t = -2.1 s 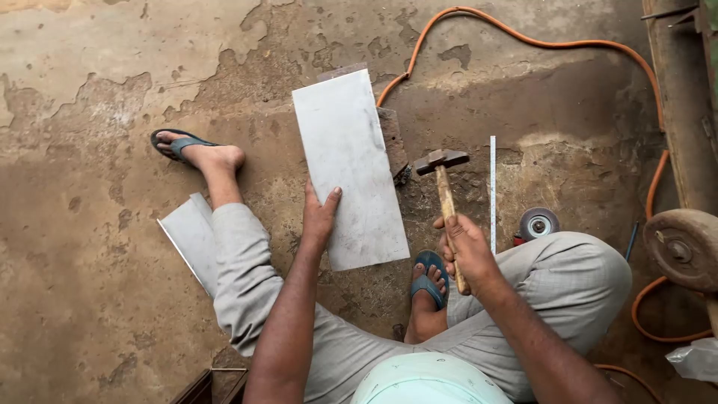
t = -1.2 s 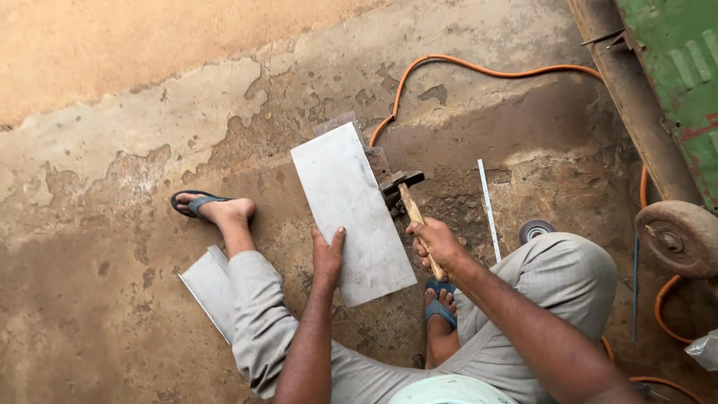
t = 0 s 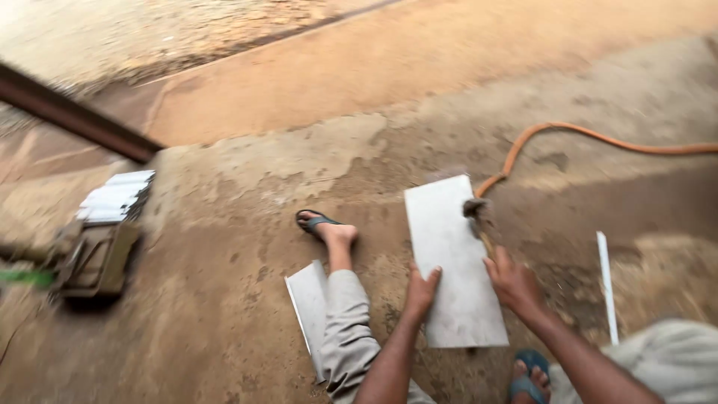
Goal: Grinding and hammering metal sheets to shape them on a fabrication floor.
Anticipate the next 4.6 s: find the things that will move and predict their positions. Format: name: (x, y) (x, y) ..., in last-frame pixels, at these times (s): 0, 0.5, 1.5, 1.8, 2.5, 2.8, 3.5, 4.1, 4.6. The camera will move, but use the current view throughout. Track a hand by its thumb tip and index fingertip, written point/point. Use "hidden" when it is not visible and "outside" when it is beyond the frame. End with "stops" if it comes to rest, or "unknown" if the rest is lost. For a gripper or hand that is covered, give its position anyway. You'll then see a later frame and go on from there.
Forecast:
flanged silver metal sheet: (453, 263) (452, 273) (451, 293) (450, 294) (438, 289) (418, 283) (417, 280) (419, 282) (420, 290)
wooden-handled hammer: (484, 236) (521, 247) (500, 259) (498, 264) (505, 265) (504, 264) (515, 304) (508, 300) (503, 319)
left hand: (434, 268)/(412, 259) (441, 272)/(412, 257) (435, 289)/(413, 284) (436, 289)/(415, 287) (419, 285)/(412, 283) (392, 296)/(411, 276) (392, 288)/(417, 275) (398, 290)/(416, 284) (415, 306)/(409, 298)
right hand: (484, 260)/(496, 259) (513, 251)/(512, 259) (494, 263)/(494, 270) (497, 265)/(494, 269) (493, 279)/(502, 280) (490, 283)/(498, 283) (516, 311)/(519, 312) (503, 306)/(503, 310) (448, 237)/(439, 236)

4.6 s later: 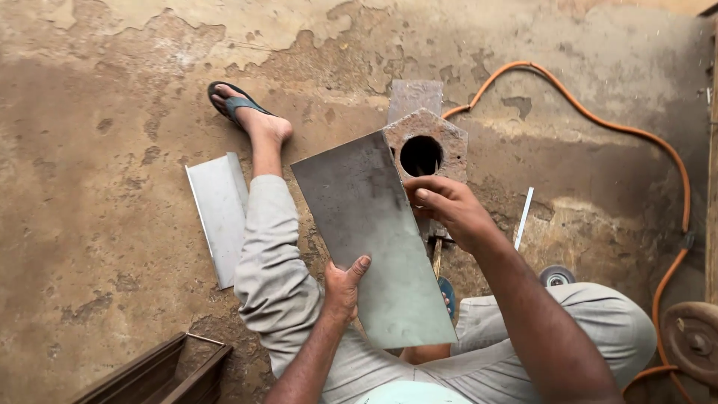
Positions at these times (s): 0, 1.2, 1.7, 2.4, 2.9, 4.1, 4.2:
flanged silver metal sheet: (374, 241) (383, 230) (386, 233) (378, 257) (371, 249) (465, 214) (465, 214)
red and black angle grinder: (555, 278) (555, 278) (555, 278) hidden hidden (517, 293) (516, 294)
left hand: (366, 260)/(353, 240) (371, 254)/(361, 247) (371, 252)/(361, 239) (359, 248)/(351, 231) (351, 255)/(337, 228) (303, 199)/(302, 194) (296, 206)/(296, 201)
right hand: (425, 189)/(412, 183) (411, 174)/(404, 181) (413, 175)/(408, 181) (447, 225)/(433, 197) (426, 225)/(430, 197) (494, 331)/(499, 331) (498, 327)/(505, 326)

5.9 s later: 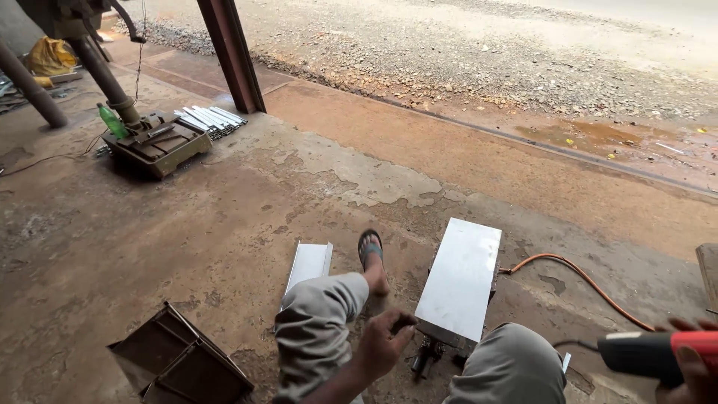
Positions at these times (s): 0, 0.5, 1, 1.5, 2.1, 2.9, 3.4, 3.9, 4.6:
flanged silver metal sheet: (459, 279) (459, 279) (459, 279) (474, 262) (474, 271) (489, 255) (499, 266) (486, 258) (469, 261)
red and black angle grinder: hidden (606, 283) (585, 320) (604, 329) (581, 327) (570, 329) (562, 324) (561, 325) (551, 326)
left hand: (415, 329)/(413, 323) (539, 363)/(539, 313) (532, 361)/(536, 353) (444, 352)/(457, 318) (434, 334)/(457, 315) (441, 310)/(443, 290) (425, 303)/(427, 294) (422, 297)/(421, 281) (430, 278)/(417, 273)

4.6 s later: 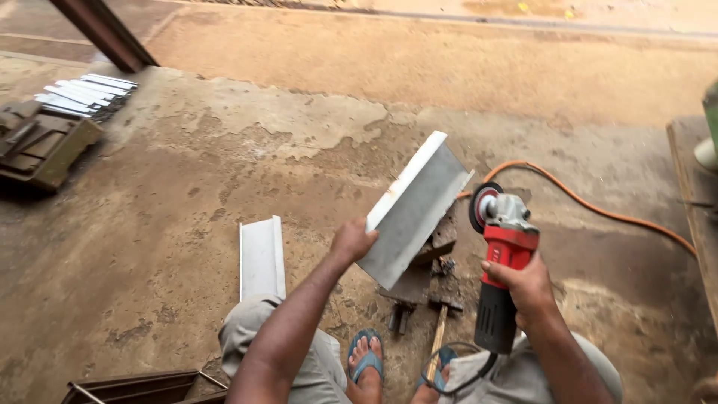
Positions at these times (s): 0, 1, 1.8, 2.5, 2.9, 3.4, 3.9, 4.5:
flanged silver metal sheet: (409, 210) (421, 209) (436, 203) (443, 203) stops
red and black angle grinder: (503, 264) (490, 229) (478, 223) stops
left hand: (377, 233)/(364, 229) (384, 232)/(370, 219) (389, 222)/(387, 215) (397, 234)/(389, 220) stops
right hand: (486, 265)/(505, 242) (474, 245)/(499, 215) (467, 245)/(491, 208) (473, 243)/(502, 211) stops

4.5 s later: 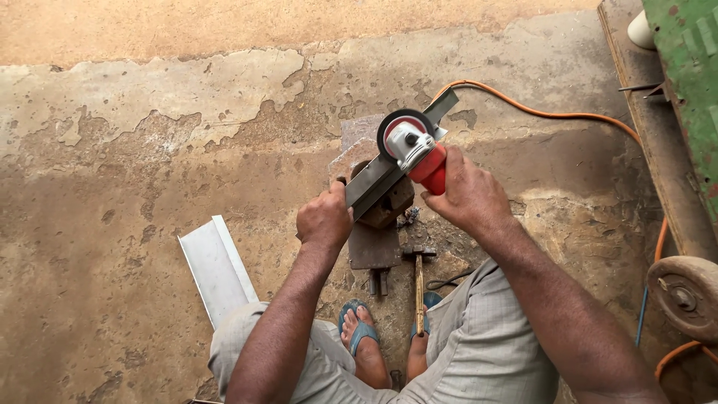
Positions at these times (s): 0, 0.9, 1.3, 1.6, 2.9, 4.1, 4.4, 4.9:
red and black angle grinder: (431, 172) (420, 183) (417, 185) (415, 185) (422, 178) (430, 186) (431, 178) (500, 136)
right hand: (426, 199)/(449, 150) (424, 208)/(438, 158) (419, 207)/(433, 162) (418, 207)/(431, 163) (427, 203)/(442, 155) (433, 212)/(442, 166) (432, 206)/(440, 161) (478, 151)/(515, 118)

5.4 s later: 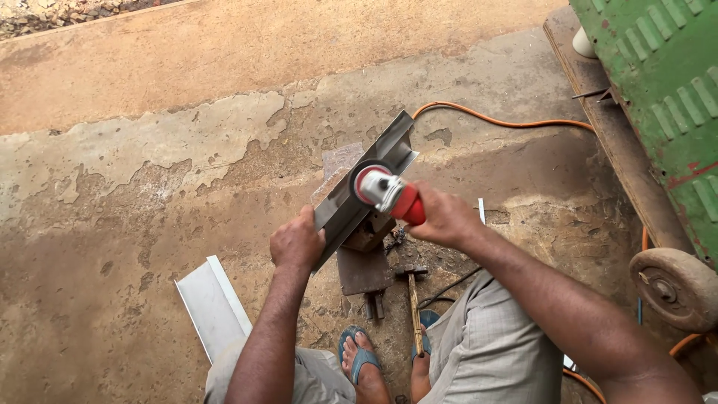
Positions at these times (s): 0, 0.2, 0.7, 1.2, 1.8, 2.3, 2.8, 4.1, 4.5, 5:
red and black angle grinder: (408, 204) (408, 202) (470, 155) (462, 172) (440, 188) (420, 199) (437, 181) (416, 208) (403, 208) (410, 196)
left hand: (323, 228)/(308, 223) (323, 229)/(308, 224) (327, 232)/(313, 227) (318, 219)/(317, 219) (326, 224)/(323, 215) (329, 229)/(322, 220) (329, 227)/(321, 216) (341, 249)/(314, 208) (344, 248)/(316, 208) (344, 258)/(316, 208)
right hand: (410, 225)/(415, 185) (410, 225)/(414, 186) (450, 172)/(479, 139) (445, 186)/(468, 154) (434, 213)/(445, 165) (420, 227)/(430, 185) (428, 211)/(439, 166) (423, 231)/(429, 202) (412, 231)/(416, 203) (416, 222)/(425, 192)

